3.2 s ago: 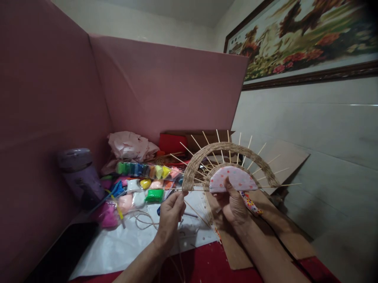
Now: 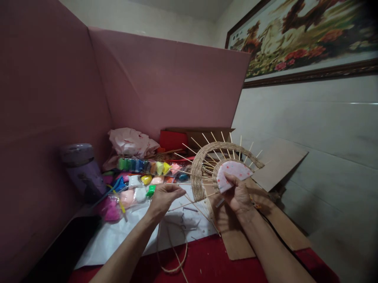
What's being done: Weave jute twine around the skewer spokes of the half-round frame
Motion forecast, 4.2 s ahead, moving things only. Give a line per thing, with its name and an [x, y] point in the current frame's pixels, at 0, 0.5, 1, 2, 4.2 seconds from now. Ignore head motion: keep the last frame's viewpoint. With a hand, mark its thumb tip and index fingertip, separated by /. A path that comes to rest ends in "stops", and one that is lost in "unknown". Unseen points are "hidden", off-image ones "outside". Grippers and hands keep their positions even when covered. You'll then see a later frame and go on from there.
half-round woven frame with skewer spokes: [223, 167] [218, 171] [220, 173] hidden [213, 186]
loose strand of jute twine: [167, 226] [166, 225] [168, 223] [166, 222] [162, 215]
left hand: [186, 190]/[183, 193] [189, 192]/[188, 194] [178, 186]/[176, 187] [175, 183]/[174, 184] [169, 180]/[169, 181]

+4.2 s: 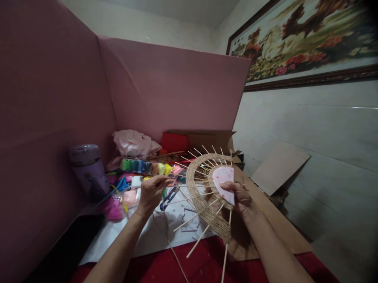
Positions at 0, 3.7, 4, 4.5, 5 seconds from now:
half-round woven frame with skewer spokes: [214, 187] [211, 191] [211, 193] [212, 196] [212, 198]
left hand: [171, 180]/[171, 181] [168, 179]/[168, 181] [165, 177]/[163, 179] [170, 180]/[168, 183] [172, 183]/[173, 182]
right hand: [222, 187]/[218, 179] [217, 188]/[211, 182] [217, 189]/[212, 187] [219, 193]/[217, 193] [219, 195]/[215, 193]

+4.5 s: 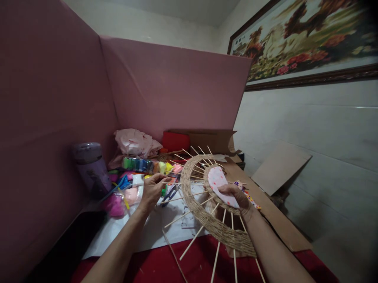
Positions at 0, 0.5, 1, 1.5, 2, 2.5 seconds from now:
left hand: [171, 178]/[169, 181] [173, 181]/[173, 180] [163, 174]/[163, 175] [164, 176]/[163, 175] [160, 175]/[161, 174] [167, 176]/[167, 178]
right hand: [219, 191]/[217, 191] [219, 193]/[215, 191] [219, 195]/[212, 193] [219, 196]/[218, 197] [223, 198]/[225, 199] [223, 201]/[224, 201]

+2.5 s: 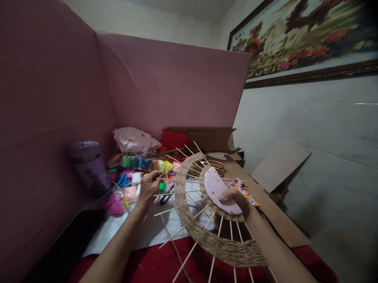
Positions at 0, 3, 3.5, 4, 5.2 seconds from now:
half-round woven frame with skewer spokes: [211, 199] hidden [204, 209] [204, 190] [227, 167]
loose strand of jute twine: [162, 214] [159, 218] [164, 222] hidden [203, 243]
left hand: [166, 175]/[166, 177] [171, 177]/[171, 179] [181, 186]/[177, 184] unknown

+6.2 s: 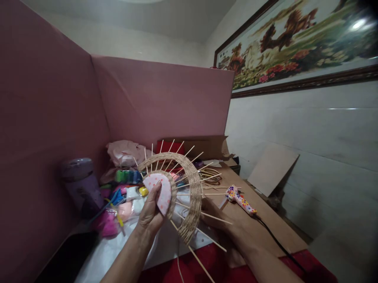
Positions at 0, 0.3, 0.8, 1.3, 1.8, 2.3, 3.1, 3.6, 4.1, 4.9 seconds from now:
half-round woven frame with skewer spokes: [170, 187] [166, 186] [170, 165] [175, 161] [170, 161] [163, 157] [165, 158] [164, 159] [162, 158] [173, 158]
loose strand of jute twine: [185, 248] [180, 245] [182, 225] [196, 214] [198, 215] [200, 219] [200, 219] [201, 222] [210, 221] [210, 219]
left hand: [162, 186]/[165, 180] [160, 184]/[161, 181] [166, 165]/[166, 163] [171, 161]/[172, 158] [167, 160]/[167, 159] [161, 158]/[160, 158] [163, 159]/[163, 160] [160, 158]/[161, 158] [157, 158]/[160, 157] [170, 158]/[172, 157]

